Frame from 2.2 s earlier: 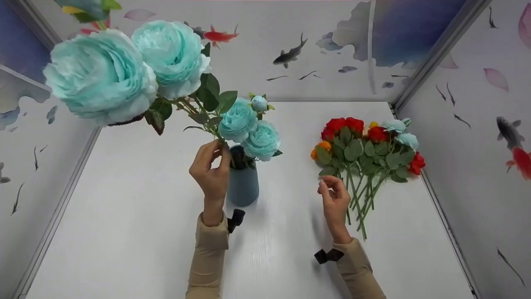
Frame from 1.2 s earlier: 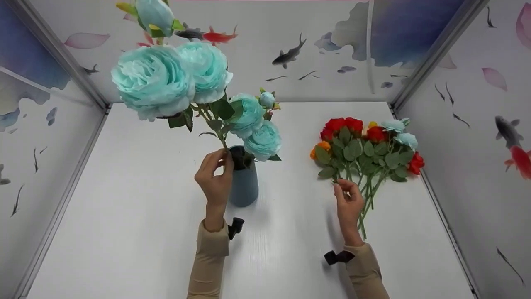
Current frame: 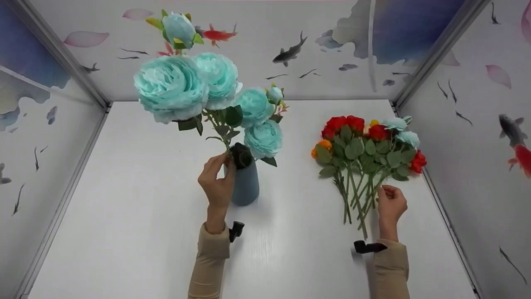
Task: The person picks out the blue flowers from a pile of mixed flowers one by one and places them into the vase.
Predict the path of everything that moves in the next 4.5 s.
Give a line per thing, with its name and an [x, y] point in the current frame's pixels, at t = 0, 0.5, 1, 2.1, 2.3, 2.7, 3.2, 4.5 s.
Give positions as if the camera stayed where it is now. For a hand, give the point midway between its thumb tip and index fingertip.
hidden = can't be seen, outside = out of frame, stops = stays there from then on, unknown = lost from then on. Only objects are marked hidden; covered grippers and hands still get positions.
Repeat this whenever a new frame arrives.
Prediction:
light blue flower stem: [195, 90] [201, 93] [201, 91] [201, 91] [199, 93] [192, 98] [170, 129] [181, 141]

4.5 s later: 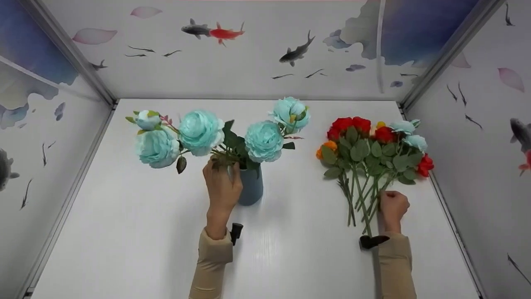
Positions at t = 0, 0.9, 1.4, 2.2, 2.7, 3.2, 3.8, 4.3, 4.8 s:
light blue flower stem: [187, 140] [197, 145] stops
light blue flower stem: [402, 152] [404, 152] [414, 146] [404, 125] [391, 122] [381, 120] [358, 119] [348, 117] [341, 117]
left hand: [239, 161] [242, 173] [249, 176] [253, 177] [256, 178] [261, 179] [271, 179] [283, 181] [299, 184]
right hand: [386, 193] [389, 194] [391, 187] [380, 180] [368, 179] [360, 181] [341, 185] [332, 187] [324, 192]

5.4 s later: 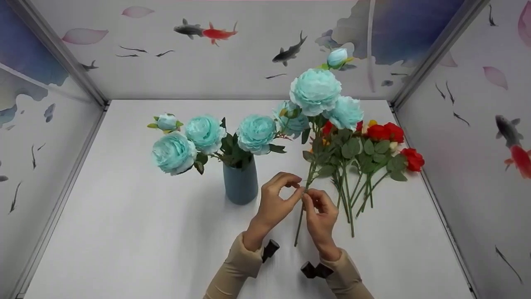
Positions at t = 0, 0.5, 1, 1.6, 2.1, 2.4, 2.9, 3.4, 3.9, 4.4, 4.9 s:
light blue flower stem: [321, 118] [314, 121] [317, 121] [314, 128] [280, 115] [260, 111] [202, 84] [167, 72] [151, 85] [178, 96] [205, 93]
left hand: [307, 185] [309, 187] [309, 186] [306, 190] [284, 182] [274, 182] [243, 160] [229, 141] [222, 134] [230, 134] [238, 139]
right hand: [308, 194] [305, 196] [304, 196] [309, 191] [290, 183] [278, 175] [265, 166] [259, 164] [255, 161] stops

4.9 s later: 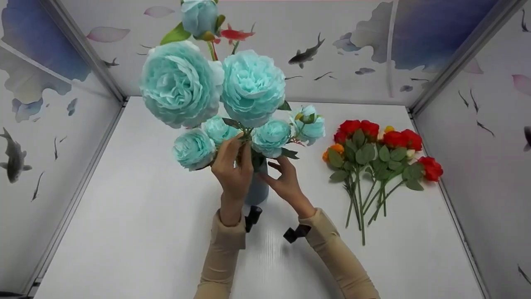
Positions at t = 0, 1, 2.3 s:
light blue flower stem: [222, 93] [228, 113] [216, 167]
left hand: [252, 140] [250, 155] [240, 165]

